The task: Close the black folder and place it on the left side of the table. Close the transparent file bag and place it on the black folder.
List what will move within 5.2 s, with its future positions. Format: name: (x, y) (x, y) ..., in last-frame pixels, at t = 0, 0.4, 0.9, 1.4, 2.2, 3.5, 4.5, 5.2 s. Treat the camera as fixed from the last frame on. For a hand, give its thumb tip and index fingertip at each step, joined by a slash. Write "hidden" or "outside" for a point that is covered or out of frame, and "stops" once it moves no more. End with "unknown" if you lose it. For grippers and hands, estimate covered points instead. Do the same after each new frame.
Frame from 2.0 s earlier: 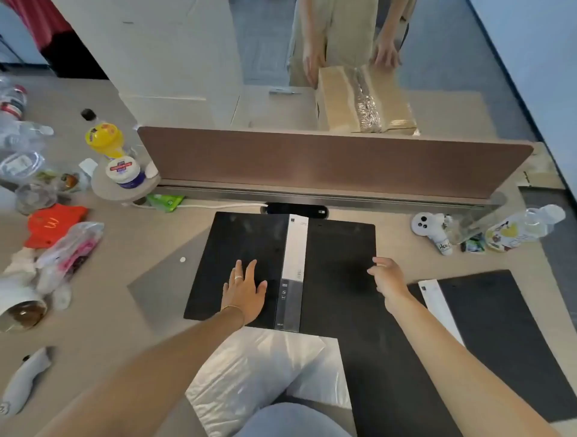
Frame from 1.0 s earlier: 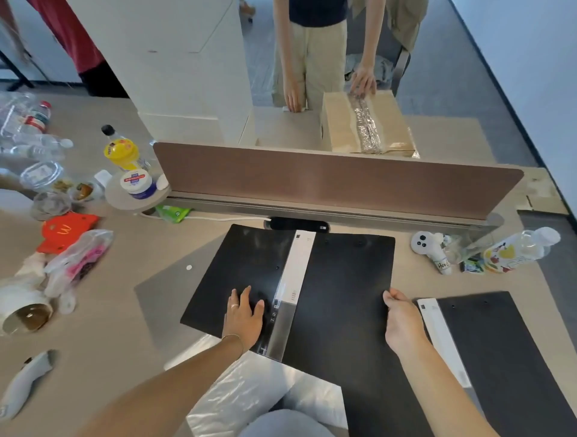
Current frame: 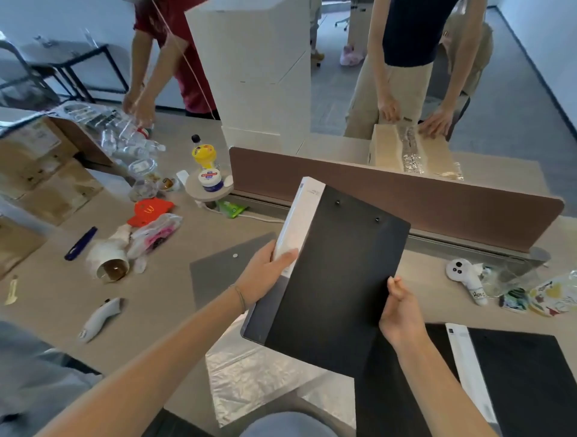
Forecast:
black folder with white spine label: (326, 278) (282, 283) (232, 280) (217, 263) (215, 262) (202, 255) stops
transparent file bag: (252, 365) (252, 365) (252, 365) (252, 365) (252, 365) (296, 329) (316, 319) (324, 321)
left hand: (298, 246)/(295, 244) (241, 257)/(241, 250) (190, 250)/(188, 242) (189, 243)/(175, 228) (187, 247)/(178, 235) (233, 342)/(232, 343) (258, 351)/(264, 356) (226, 299)/(231, 298)
right hand: (385, 280)/(378, 270) (328, 270)/(326, 255) (258, 266)/(260, 252) (228, 254)/(232, 245) (228, 254)/(227, 240) (349, 363)/(346, 348) (361, 355)/(360, 362) (388, 357)/(382, 354)

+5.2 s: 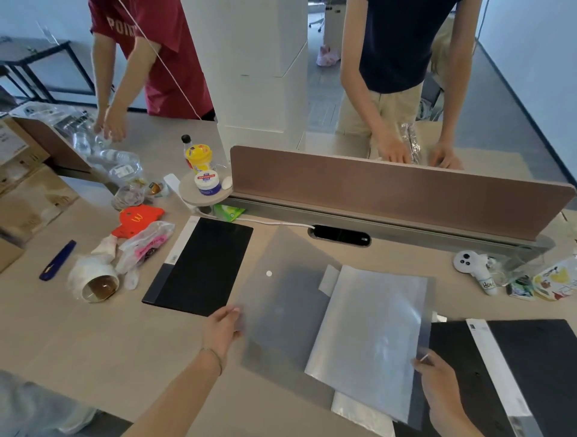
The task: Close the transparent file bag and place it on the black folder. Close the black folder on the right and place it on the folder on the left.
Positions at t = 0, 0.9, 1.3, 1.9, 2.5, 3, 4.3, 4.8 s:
transparent file bag: (338, 324) (360, 316) (343, 308) (262, 282) (209, 264) (209, 265) (198, 263) (198, 263)
left hand: (238, 312)/(244, 310) (384, 374)/(389, 363) (298, 310)/(297, 303) (214, 271)/(220, 275) (170, 254)/(172, 255) (168, 256)/(166, 257) (343, 297)/(344, 285) (386, 366)/(382, 351)
right hand: (416, 357)/(409, 354) (388, 334)/(382, 331) (383, 334)/(374, 316) (296, 297)/(303, 281) (225, 274)/(243, 262) (222, 278)/(223, 270) (407, 334)/(409, 306) (476, 412)/(477, 382)

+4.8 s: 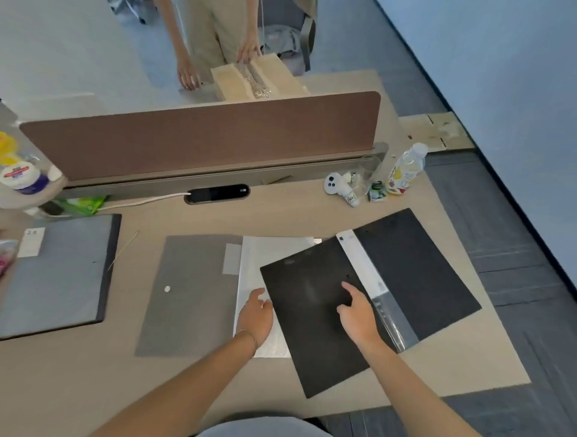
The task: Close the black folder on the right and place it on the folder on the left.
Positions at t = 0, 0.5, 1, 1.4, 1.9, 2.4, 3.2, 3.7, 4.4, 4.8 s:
black folder with white spine label: (374, 290) (365, 287) (351, 286) (347, 275) (336, 262) (279, 228) (179, 254) (135, 275) (60, 279) (64, 272)
left hand: (265, 301)/(265, 289) (285, 305)/(281, 289) (296, 316)/(289, 295) (295, 316)/(288, 297) (300, 302)/(293, 287) (249, 242)/(235, 230) (133, 280)/(132, 259) (73, 288)/(75, 283) (14, 282)/outside (20, 275)/(4, 273)
right hand: (341, 307)/(342, 283) (379, 321)/(379, 306) (402, 328)/(420, 320) (398, 316)/(397, 314) (395, 294)/(393, 289) (321, 257)/(310, 254) (261, 263)/(262, 249) (185, 259)/(183, 242) (91, 273)/(82, 255) (81, 270)/(88, 250)

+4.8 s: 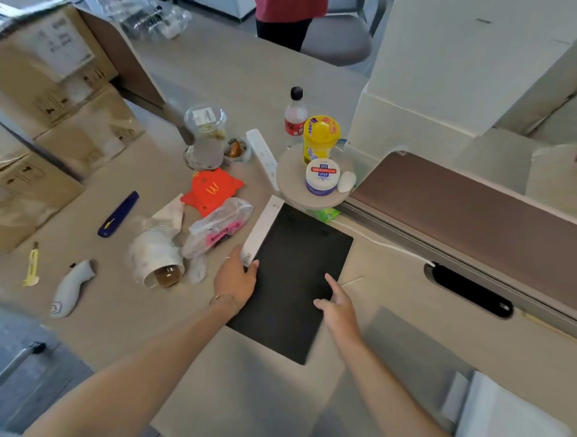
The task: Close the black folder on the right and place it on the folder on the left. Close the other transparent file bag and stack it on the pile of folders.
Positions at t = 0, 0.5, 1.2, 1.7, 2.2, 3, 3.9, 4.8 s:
black folder with white spine label: (287, 278) (287, 278) (269, 264) stops
transparent file bag: (455, 401) (455, 401) (455, 401) (455, 401) outside outside outside outside
left hand: (256, 261)/(242, 244) (259, 261)/(246, 238) (362, 361)/(368, 327) (371, 416)/(373, 387) (365, 393)/(358, 386) outside outside outside
right hand: (316, 304)/(323, 277) (319, 305)/(328, 273) (438, 405)/(448, 363) outside outside outside outside outside

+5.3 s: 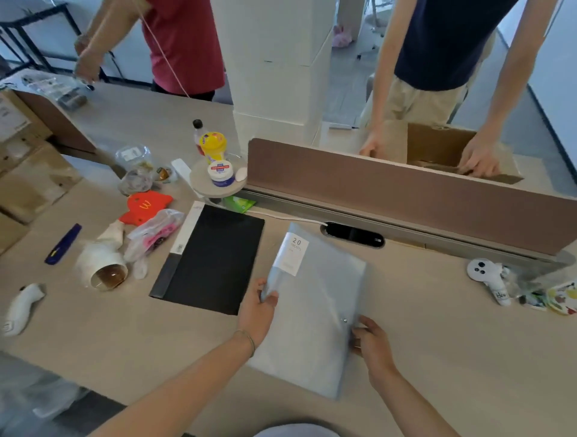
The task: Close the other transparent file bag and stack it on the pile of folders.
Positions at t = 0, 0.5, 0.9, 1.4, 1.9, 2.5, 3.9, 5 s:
black folder with white spine label: (210, 258) (210, 258) hidden hidden hidden (249, 245) hidden hidden
transparent file bag: (311, 309) (237, 268) (211, 249) (211, 248) (211, 258) (235, 247) (379, 314) (433, 304)
left hand: (273, 294)/(272, 286) (208, 258)/(201, 252) (189, 246)/(181, 239) (191, 240)/(181, 242) (200, 256)/(191, 254) (210, 264)/(209, 254) (355, 302)/(341, 293) (411, 292)/(390, 291)
right hand: (353, 337)/(352, 321) (277, 285)/(287, 269) (246, 264)/(259, 254) (241, 269)/(238, 251) (246, 287)/(243, 270) (281, 247)/(283, 249) (431, 336)/(430, 344) (468, 315)/(472, 310)

